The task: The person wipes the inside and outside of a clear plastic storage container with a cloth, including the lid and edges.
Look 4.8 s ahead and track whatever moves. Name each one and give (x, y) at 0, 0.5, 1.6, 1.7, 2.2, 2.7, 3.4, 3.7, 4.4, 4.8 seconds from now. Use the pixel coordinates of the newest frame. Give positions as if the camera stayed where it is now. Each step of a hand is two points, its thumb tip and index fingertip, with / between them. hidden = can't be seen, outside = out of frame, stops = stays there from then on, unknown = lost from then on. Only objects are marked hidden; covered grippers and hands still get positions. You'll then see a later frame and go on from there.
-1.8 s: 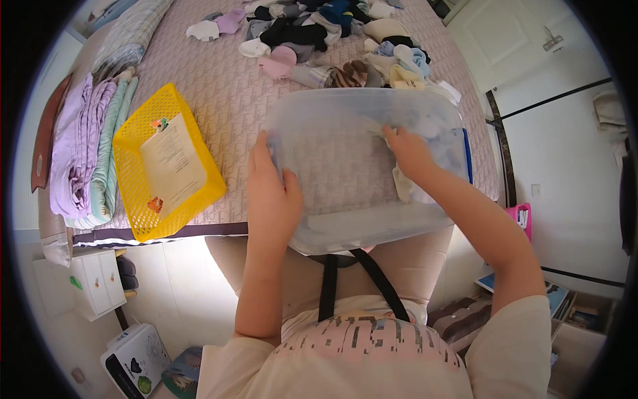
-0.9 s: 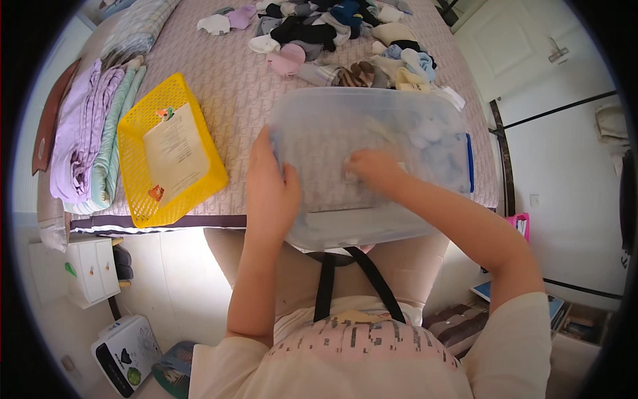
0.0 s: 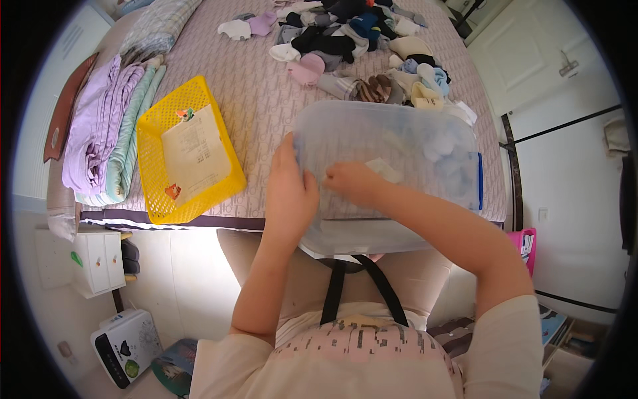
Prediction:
clear plastic storage container: (385, 177) (387, 191) (387, 189) (387, 190) (390, 197) (402, 157) (359, 154) (365, 157) (377, 193) (371, 190)
white wiping cloth: (377, 172) (342, 194) (398, 206) (401, 205) (413, 205) (465, 223) (408, 221) (387, 201) (445, 148) (370, 154)
left hand: (302, 169)/(291, 133) (304, 183)/(294, 146) (305, 177)/(295, 141) (302, 177)/(293, 141) (311, 184)/(302, 147) (291, 192)/(260, 163) (340, 111)/(344, 88) (291, 164)/(298, 144) (315, 135)/(311, 136) (268, 144)/(272, 142)
right hand: (340, 190)/(336, 188) (349, 201)/(342, 200) (393, 208)/(388, 209) (399, 202)/(395, 204) (403, 210)/(403, 209) (478, 227)/(485, 206) (408, 204)/(412, 185) (388, 206)/(388, 189) (449, 158)/(451, 138) (369, 185)/(363, 163)

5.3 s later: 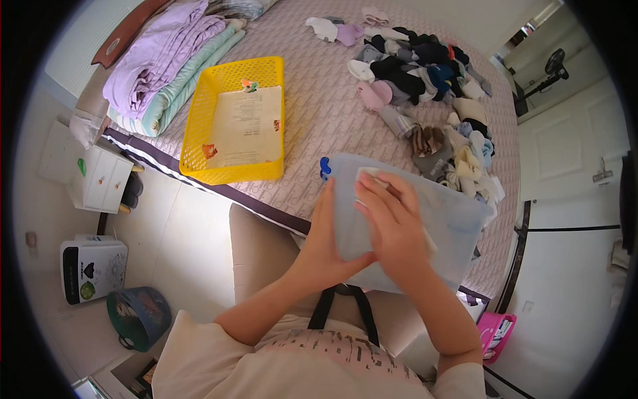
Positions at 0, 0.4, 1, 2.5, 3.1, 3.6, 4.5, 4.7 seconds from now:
clear plastic storage container: (404, 225) (399, 230) (402, 242) (397, 236) (403, 238) (403, 236) (413, 226) (412, 231)
white wiping cloth: (371, 185) (424, 208) (368, 187) (475, 228) (471, 228) (417, 197) (383, 199) (370, 228)
left hand: (372, 256)/(331, 180) (370, 260)/(330, 185) (361, 260)/(336, 184) (355, 250)/(332, 177) (362, 253)/(341, 176) (360, 250)/(339, 176) (363, 272)/(344, 187) (360, 266)/(343, 192)
right hand: (367, 213)/(362, 187) (414, 226)/(419, 208) (374, 213)/(374, 193) (470, 249)/(479, 232) (459, 243)/(460, 228) (363, 207)/(353, 177) (379, 224)/(373, 203) (373, 254)/(364, 227)

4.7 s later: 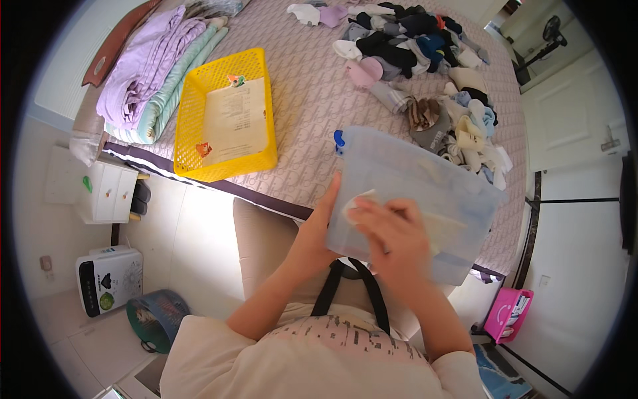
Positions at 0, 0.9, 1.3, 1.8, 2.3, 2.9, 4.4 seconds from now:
white wiping cloth: (365, 207) (426, 254) (391, 197) (392, 195) (447, 236) (436, 261) (455, 241)
left hand: (362, 248)/(336, 173) (361, 238)/(337, 172) (361, 245)/(342, 175) (350, 242)/(342, 183) (351, 240)/(343, 181) (347, 243)/(349, 185) unknown
right hand: (371, 234)/(358, 207) (392, 257)/(381, 241) (395, 222)/(384, 203) (393, 216)/(382, 196) (401, 228)/(390, 213) (399, 268)/(384, 250) (417, 236)/(419, 220)

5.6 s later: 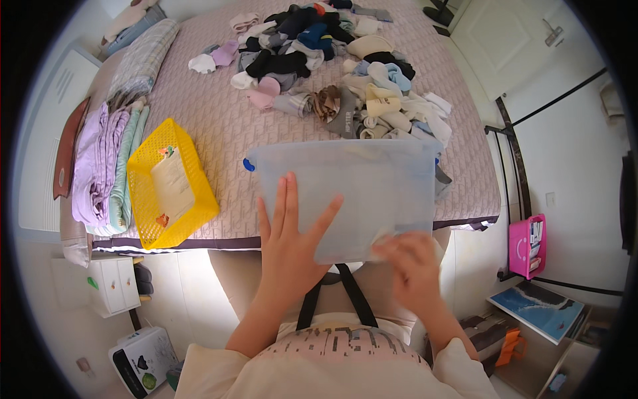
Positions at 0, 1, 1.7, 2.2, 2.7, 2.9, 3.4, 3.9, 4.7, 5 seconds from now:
clear plastic storage container: (346, 200) (349, 198) (348, 204) (349, 199) (347, 200) (348, 201) (349, 202) (364, 201) (373, 181) (367, 173)
white wiping cloth: (385, 241) (383, 172) (399, 211) (409, 236) (408, 184) (411, 228) (425, 198) (438, 254) (300, 198) (325, 209)
left hand: (332, 251)/(321, 187) (357, 249)/(342, 190) (352, 253)/(339, 194) (352, 247)/(337, 187) (351, 252)/(338, 192) (350, 252)/(336, 192) (351, 254)/(336, 196) (411, 188)/(406, 99) (286, 191)/(286, 193) (286, 182)/(286, 189)
right hand: (396, 262)/(381, 249) (379, 198)/(372, 182) (403, 219)/(400, 208) (395, 255)/(389, 248) (411, 198)/(404, 184) (414, 244)/(407, 235) (421, 211)/(422, 196) (451, 245)/(457, 231) (338, 226)/(309, 202) (341, 231)/(316, 211)

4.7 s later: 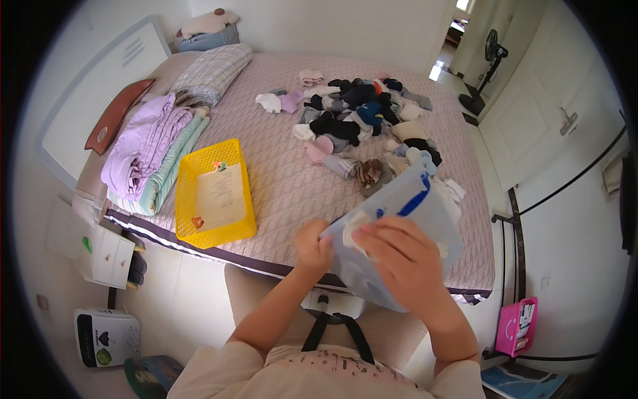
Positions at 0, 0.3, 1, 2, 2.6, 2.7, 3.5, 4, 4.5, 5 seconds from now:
clear plastic storage container: (397, 237) (393, 231) (387, 232) (388, 236) (388, 235) (387, 236) (385, 231) (382, 233) (384, 235) (374, 225)
white wiping cloth: (357, 230) (369, 243) (400, 242) (391, 199) (390, 223) (387, 217) (409, 191) (382, 236) (387, 254) (371, 284)
left hand: (330, 230)/(326, 233) (330, 224)/(326, 230) (333, 233)/(334, 214) (347, 200)/(353, 189) (341, 197)/(356, 182) (337, 197)/(351, 183) (349, 213)/(338, 195) (357, 210)/(342, 196) (358, 208)/(344, 199) (342, 165)/(338, 162)
right hand: (375, 256)/(365, 233) (374, 262)/(365, 241) (385, 253)/(376, 235) (399, 211)/(391, 196) (366, 263)/(346, 247) (383, 246)/(362, 233) (428, 204)/(418, 192) (359, 271)/(350, 250) (396, 287)/(383, 260) (384, 304)/(364, 286)

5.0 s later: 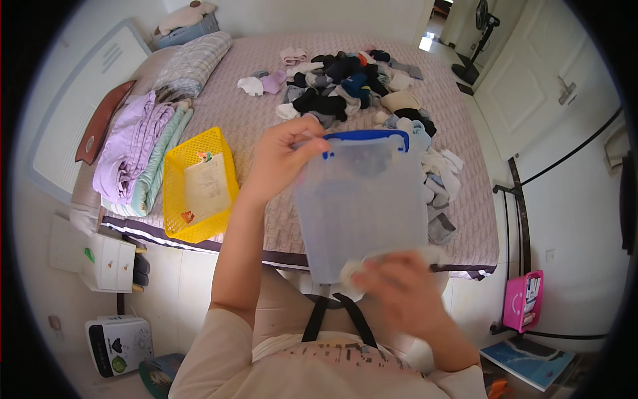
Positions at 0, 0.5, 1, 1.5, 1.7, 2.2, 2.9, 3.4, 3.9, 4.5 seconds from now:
clear plastic storage container: (363, 205) (360, 204) (364, 203) (363, 203) (359, 205) (363, 200) (360, 206) (339, 210) (316, 199) (390, 229)
white wiping cloth: (364, 269) (372, 230) (361, 180) (392, 213) (385, 250) (403, 198) (399, 269) (392, 256) (348, 256) (361, 234)
left hand: (325, 142)/(320, 139) (325, 140)/(323, 145) (327, 135)/(329, 138) (324, 128)/(323, 138) (321, 126)/(320, 139) (327, 118)/(328, 131) (318, 127)/(319, 141) (288, 130)/(297, 141) (324, 143)/(321, 113) (321, 187)/(324, 179)
right hand: (381, 290)/(356, 273) (360, 259)/(334, 245) (378, 200)/(365, 173) (405, 242)/(389, 221) (394, 264)/(376, 248) (421, 217)/(408, 202) (406, 282)/(394, 270) (401, 261)/(395, 253) (351, 260)/(351, 250) (368, 244)/(368, 230)

